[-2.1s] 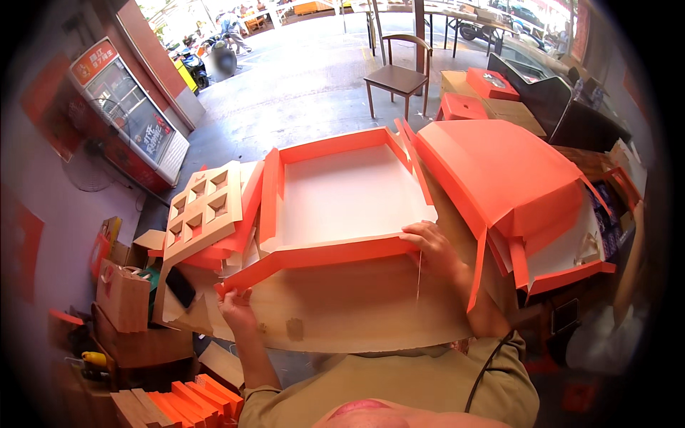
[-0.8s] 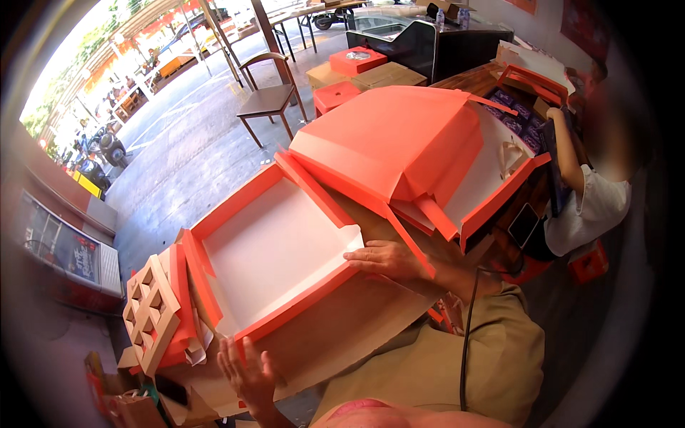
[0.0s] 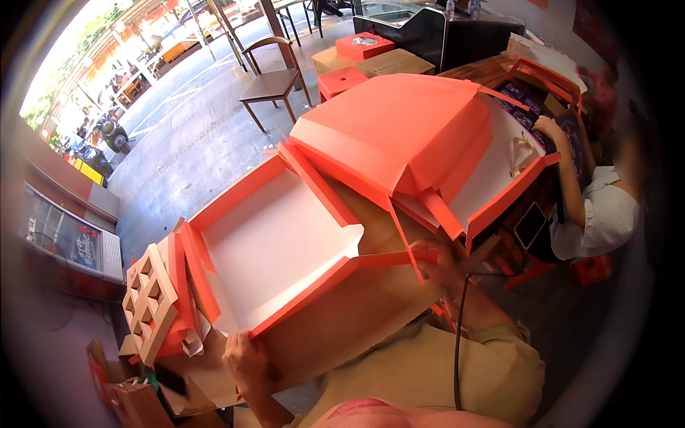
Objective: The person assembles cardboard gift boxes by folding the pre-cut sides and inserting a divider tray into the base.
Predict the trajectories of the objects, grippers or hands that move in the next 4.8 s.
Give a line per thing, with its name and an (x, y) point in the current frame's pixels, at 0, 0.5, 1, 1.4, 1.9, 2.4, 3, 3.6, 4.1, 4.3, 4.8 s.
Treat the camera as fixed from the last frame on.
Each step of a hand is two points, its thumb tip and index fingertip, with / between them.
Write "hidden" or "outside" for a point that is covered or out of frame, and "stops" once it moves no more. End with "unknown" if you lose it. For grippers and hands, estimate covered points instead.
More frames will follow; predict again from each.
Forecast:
left hand: (252, 338)/(249, 335) (243, 342)/(243, 335) (240, 349)/(236, 340) (226, 352)/(224, 343) (225, 347)/(224, 337) (233, 352)/(232, 345) (258, 360)/(258, 352) (271, 349)/(255, 341) (275, 349)/(254, 340) (277, 349)/(254, 339) (290, 337)/(264, 319)
right hand: (411, 262)/(408, 253) (412, 249)/(415, 224) (411, 260)/(418, 237) (419, 266)/(424, 259) (376, 306)/(378, 262) (351, 291)/(339, 270) (361, 283)/(360, 280) (357, 291)/(341, 270) (358, 290)/(345, 268) (356, 293)/(343, 268) (354, 295)/(343, 268)

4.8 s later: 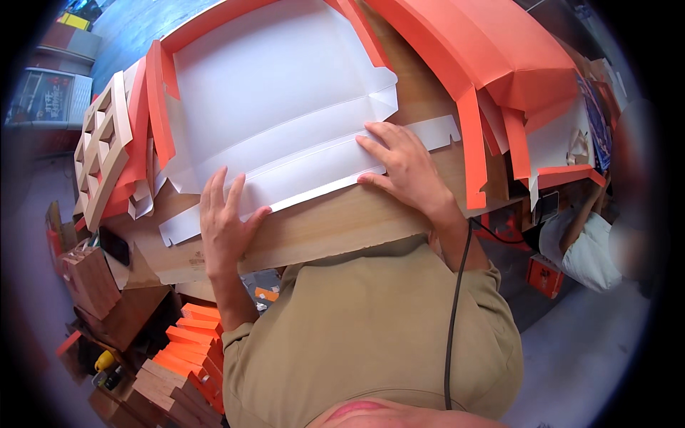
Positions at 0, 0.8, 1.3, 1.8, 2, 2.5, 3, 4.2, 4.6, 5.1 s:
orange cardboard box blank with white inside: (273, 88) (275, 86) (274, 80) (269, 82) (272, 84) (271, 86) (215, 84) (195, 108) (200, 99) (237, 66)
left hand: (265, 206)/(238, 176) (270, 208)/(237, 166) (268, 207)/(239, 169) (253, 205)/(211, 166) (236, 198)/(202, 164) (167, 141)/(153, 129) (75, 212)/(81, 192) (237, 246)/(177, 248) (262, 238)/(200, 231) (216, 224)/(194, 207)
right hand: (362, 176)/(363, 138) (355, 180)/(360, 134) (358, 178)/(368, 125) (359, 179)/(370, 126) (359, 179)/(371, 126) (354, 177)/(366, 124) (349, 172)/(349, 138) (313, 182)/(310, 144) (322, 148)/(317, 125) (356, 74)/(340, 53)

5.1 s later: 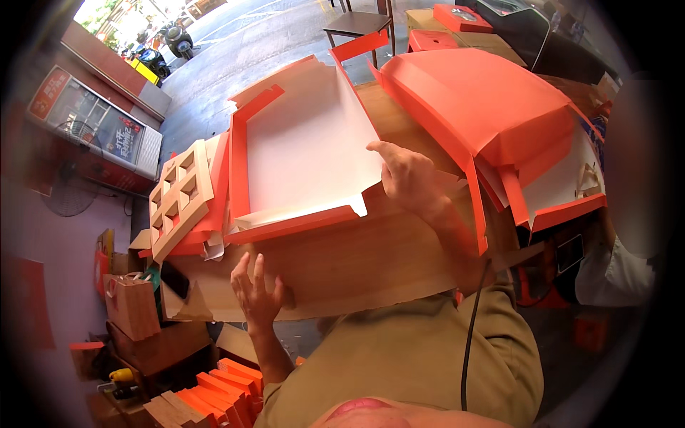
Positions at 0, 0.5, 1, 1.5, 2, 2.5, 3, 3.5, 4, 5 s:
orange cardboard box blank with white inside: (304, 155) (314, 157) (331, 169) (332, 171) (324, 172) (310, 186) (314, 191) (319, 190) (320, 169) (338, 185)
left hand: (275, 277)/(261, 257) (290, 255)/(288, 251) (323, 270)/(317, 266) (261, 174)/(252, 153) (235, 164)/(229, 150) (200, 203)/(196, 201) (189, 221)/(184, 219) (208, 204)/(197, 197) (194, 231)/(189, 222) (197, 286)/(189, 283)
right hand: (388, 163)/(375, 147) (399, 158)/(388, 141) (380, 259)/(380, 242) (395, 265)/(393, 255) (410, 251)/(398, 238) (399, 267)/(396, 250) (360, 278)/(370, 237) (356, 308)/(347, 269) (392, 251)/(384, 224) (407, 249)/(402, 220)

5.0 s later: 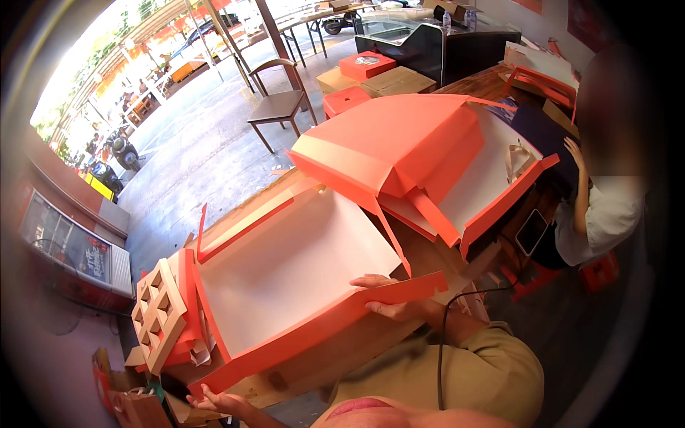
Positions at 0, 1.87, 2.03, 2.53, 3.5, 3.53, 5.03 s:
orange cardboard box blank with white inside: (289, 273) (291, 273) (292, 283) (289, 289) (251, 319) (248, 318) (163, 304)
left hand: (197, 389)/(190, 388) (255, 368)/(252, 363) (252, 375)/(251, 373) (232, 391)/(233, 390) (179, 410)/(167, 404) (173, 407)/(162, 403) (156, 382)/(156, 379)
right hand: (367, 307)/(352, 285) (387, 334)/(377, 324) (383, 324)/(376, 309) (379, 302)/(377, 263) (369, 315)/(358, 298) (369, 315)/(358, 293) (358, 309)/(345, 278)

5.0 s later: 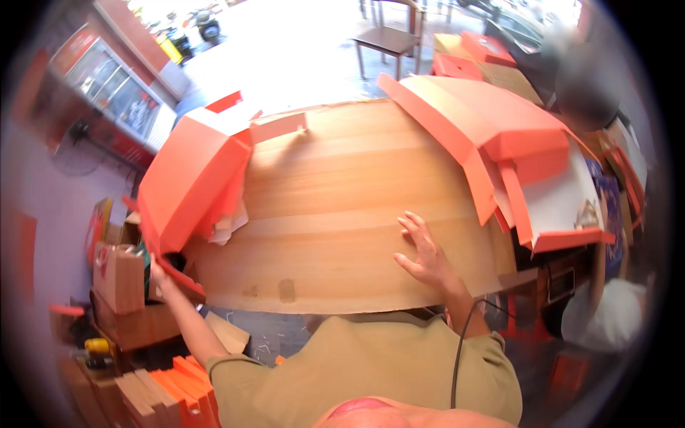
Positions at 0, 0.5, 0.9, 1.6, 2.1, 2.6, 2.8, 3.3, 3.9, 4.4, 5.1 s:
orange cardboard box blank with white inside: (193, 173) (190, 168) (187, 171) (196, 182) (194, 181) (197, 178) (196, 180) (196, 176) (196, 181) (187, 188) (186, 192)
left hand: (149, 250)/(150, 246) (166, 220)/(153, 218) (138, 219)/(122, 213) (234, 197)/(209, 168) (227, 189)/(216, 167) (240, 190)/(223, 170) (236, 195)/(217, 171) (231, 199)/(212, 172) (239, 210)/(218, 184) (259, 269)/(242, 238) (199, 248)/(201, 238)
right hand: (397, 256)/(401, 220) (384, 266)/(384, 234) (386, 269)/(384, 241) (391, 270)/(386, 244) (391, 271)/(387, 243) (392, 270)/(388, 243) (391, 269)/(387, 242) (386, 267)/(385, 242) (387, 268)/(384, 242) (360, 269)/(362, 233) (203, 203)/(199, 173)

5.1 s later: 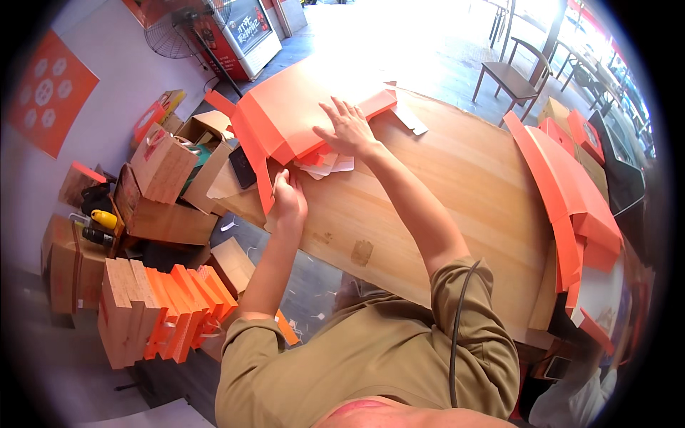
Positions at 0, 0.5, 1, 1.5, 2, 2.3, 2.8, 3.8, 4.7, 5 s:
orange cardboard box blank with white inside: (302, 112) (309, 105) (311, 106) (312, 105) (313, 97) (314, 94) (309, 90) (316, 109) stops
left hand: (280, 171)/(284, 163) (262, 149)/(274, 139) (278, 141)/(285, 141) (277, 142)/(287, 138) (278, 126)/(285, 120) (276, 134)/(283, 121) (307, 114)/(310, 109) (300, 144)/(312, 138) (298, 144)/(304, 138) (300, 142)/(306, 135)
right hand: (315, 131)/(323, 103) (334, 164)/(334, 127) (343, 167)/(335, 130) (340, 168)/(334, 129) (348, 131)/(342, 117) (351, 120)/(344, 111) (352, 116)/(345, 107) (341, 141)/(339, 137) (439, 160)/(453, 143) (550, 216)/(547, 228)

